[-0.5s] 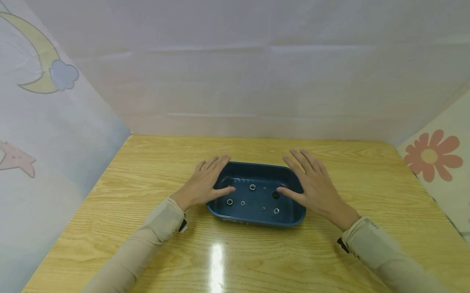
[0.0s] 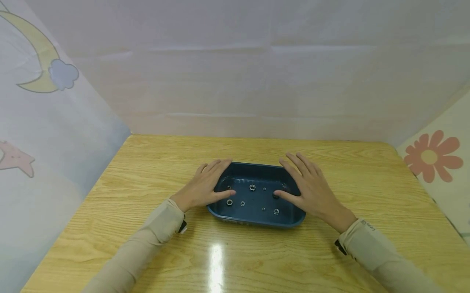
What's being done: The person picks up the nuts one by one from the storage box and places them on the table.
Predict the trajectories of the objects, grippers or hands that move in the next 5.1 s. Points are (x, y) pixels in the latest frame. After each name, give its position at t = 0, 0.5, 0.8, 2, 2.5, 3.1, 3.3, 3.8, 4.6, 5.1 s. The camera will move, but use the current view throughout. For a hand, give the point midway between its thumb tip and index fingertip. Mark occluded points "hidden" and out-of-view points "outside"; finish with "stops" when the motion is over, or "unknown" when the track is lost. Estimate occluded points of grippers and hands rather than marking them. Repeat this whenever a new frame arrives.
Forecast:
right hand: (284, 178) (282, 180) (280, 181) (276, 188) (276, 189) (277, 193) stops

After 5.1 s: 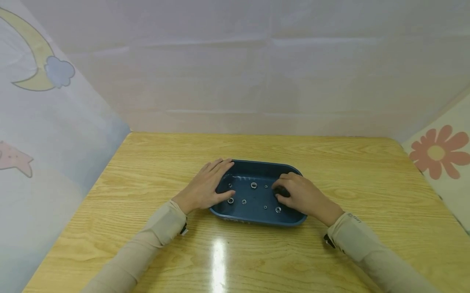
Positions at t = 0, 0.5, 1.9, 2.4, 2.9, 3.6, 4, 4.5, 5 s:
large black hex nut: (277, 191) (277, 186) (305, 170) (314, 167) (320, 167) (332, 168) (337, 169) (338, 171) (339, 172)
right hand: (279, 194) (281, 188) (310, 172) (318, 169) (323, 169) (336, 169) (341, 169) (342, 172) (343, 174)

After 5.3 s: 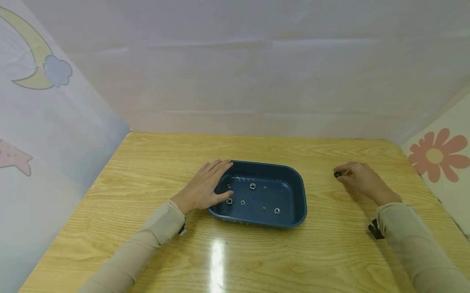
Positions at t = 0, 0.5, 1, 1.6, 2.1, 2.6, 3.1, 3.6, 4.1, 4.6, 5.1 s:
right hand: (342, 175) (343, 175) (340, 175) (330, 176) (316, 179) (306, 183) (296, 189) (289, 195) (284, 199) (281, 205) (279, 210)

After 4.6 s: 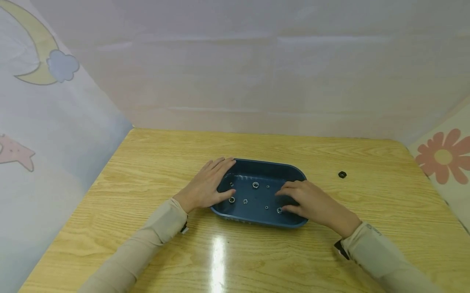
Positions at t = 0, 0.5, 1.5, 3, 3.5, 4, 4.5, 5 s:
silver hex nut: (280, 210) (280, 210) (280, 210) (280, 202) (285, 196) (298, 192) (308, 192) (319, 193)
right hand: (284, 205) (282, 210) (284, 213) (284, 206) (290, 200) (303, 195) (314, 195) (325, 195)

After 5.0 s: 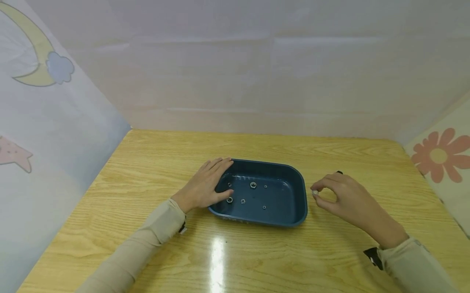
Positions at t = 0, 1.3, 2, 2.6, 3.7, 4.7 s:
silver hex nut: (315, 192) (339, 201) (349, 205) (352, 209) (356, 213) (358, 214)
right hand: (321, 194) (344, 204) (353, 208) (355, 211) (360, 216) (360, 214)

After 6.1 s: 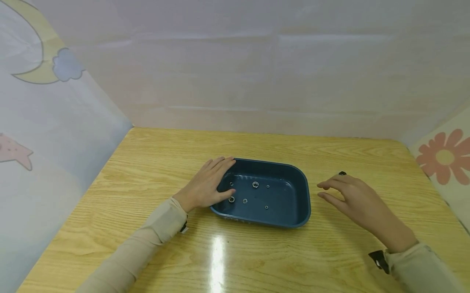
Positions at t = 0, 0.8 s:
right hand: (325, 192) (305, 185)

